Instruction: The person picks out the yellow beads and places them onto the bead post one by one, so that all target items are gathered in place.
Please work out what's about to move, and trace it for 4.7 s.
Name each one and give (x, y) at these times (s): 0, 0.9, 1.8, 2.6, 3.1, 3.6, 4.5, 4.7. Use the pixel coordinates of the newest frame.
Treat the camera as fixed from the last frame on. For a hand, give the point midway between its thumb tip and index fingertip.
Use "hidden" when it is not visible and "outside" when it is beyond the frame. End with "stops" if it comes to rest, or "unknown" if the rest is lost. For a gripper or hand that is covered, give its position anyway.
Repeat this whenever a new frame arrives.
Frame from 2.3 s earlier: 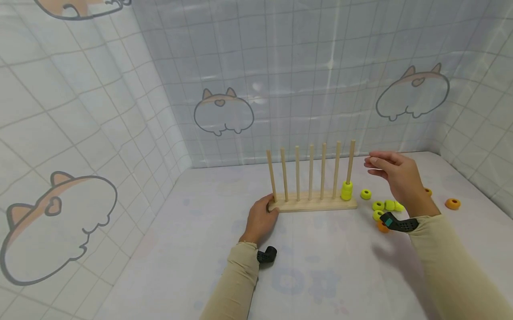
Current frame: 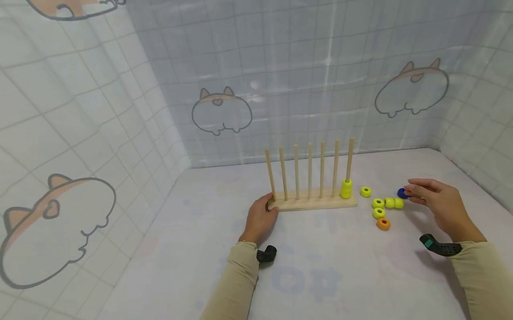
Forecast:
right hand: (405, 185) (400, 196) (396, 200) (394, 202) (395, 203) (394, 203) (398, 200) (398, 200)

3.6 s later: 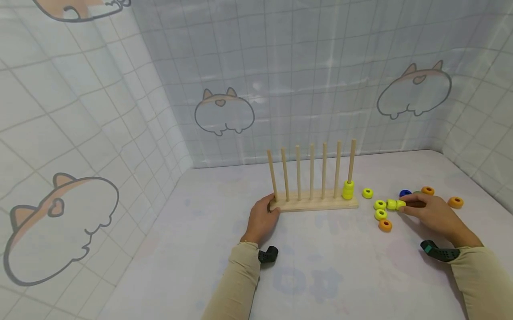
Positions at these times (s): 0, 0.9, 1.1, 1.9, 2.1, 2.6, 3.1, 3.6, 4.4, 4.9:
yellow bead: (401, 204) (402, 203) (403, 202) (406, 195) (406, 195) (405, 194) (401, 194) (397, 193) (389, 194) (384, 194)
right hand: (396, 205) (400, 202) (400, 201) (401, 193) (401, 191) (400, 192) (397, 192) (394, 192) (385, 192) (380, 192)

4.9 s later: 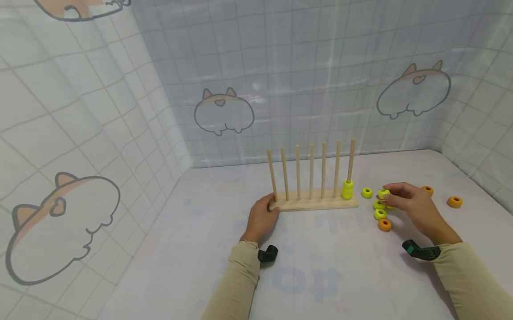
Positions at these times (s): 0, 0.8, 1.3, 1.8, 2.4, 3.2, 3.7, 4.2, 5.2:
yellow bead: (383, 194) (377, 193) (376, 193) (374, 193) (369, 194) (365, 192) (362, 188) (361, 185) (360, 178)
right hand: (380, 192) (373, 192) (371, 191) (368, 192) (364, 192) (359, 190) (357, 185) (356, 182) (356, 176)

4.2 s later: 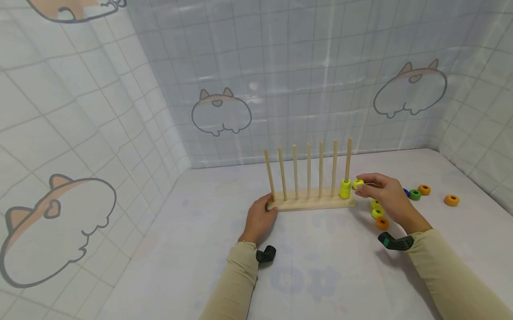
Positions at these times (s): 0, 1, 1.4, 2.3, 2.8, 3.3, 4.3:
yellow bead: (358, 184) (357, 177) (357, 173) (357, 166) (360, 159) (360, 154) (362, 145)
right hand: (353, 181) (353, 175) (351, 172) (353, 164) (354, 157) (354, 153) (356, 143)

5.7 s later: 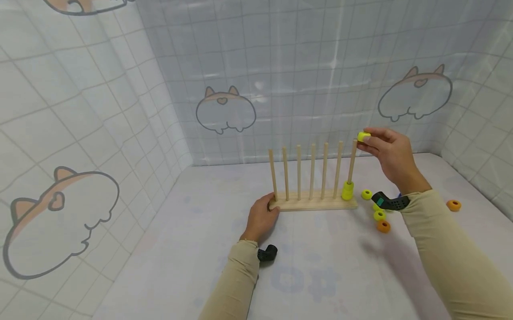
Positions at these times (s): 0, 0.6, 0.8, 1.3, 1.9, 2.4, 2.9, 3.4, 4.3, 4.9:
yellow bead: (364, 137) (360, 135) (358, 135) (357, 136) (356, 136) (356, 137) (357, 138) (356, 139) (349, 180) (349, 180)
right hand: (357, 134) (354, 133) (352, 133) (351, 134) (350, 135) (350, 136) (351, 135) (350, 136) (352, 135) (363, 150)

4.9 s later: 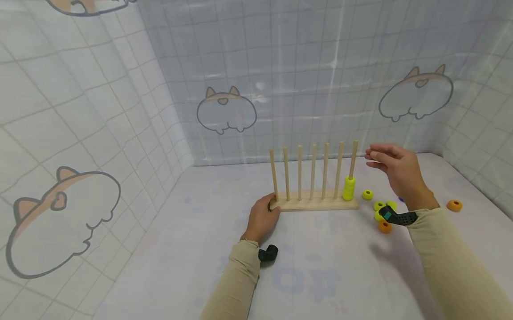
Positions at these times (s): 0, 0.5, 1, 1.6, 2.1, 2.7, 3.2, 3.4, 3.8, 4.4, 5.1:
right hand: (364, 150) (368, 166) (375, 177) (381, 183) (387, 187) (390, 194) (388, 198) (386, 200) (383, 204) stops

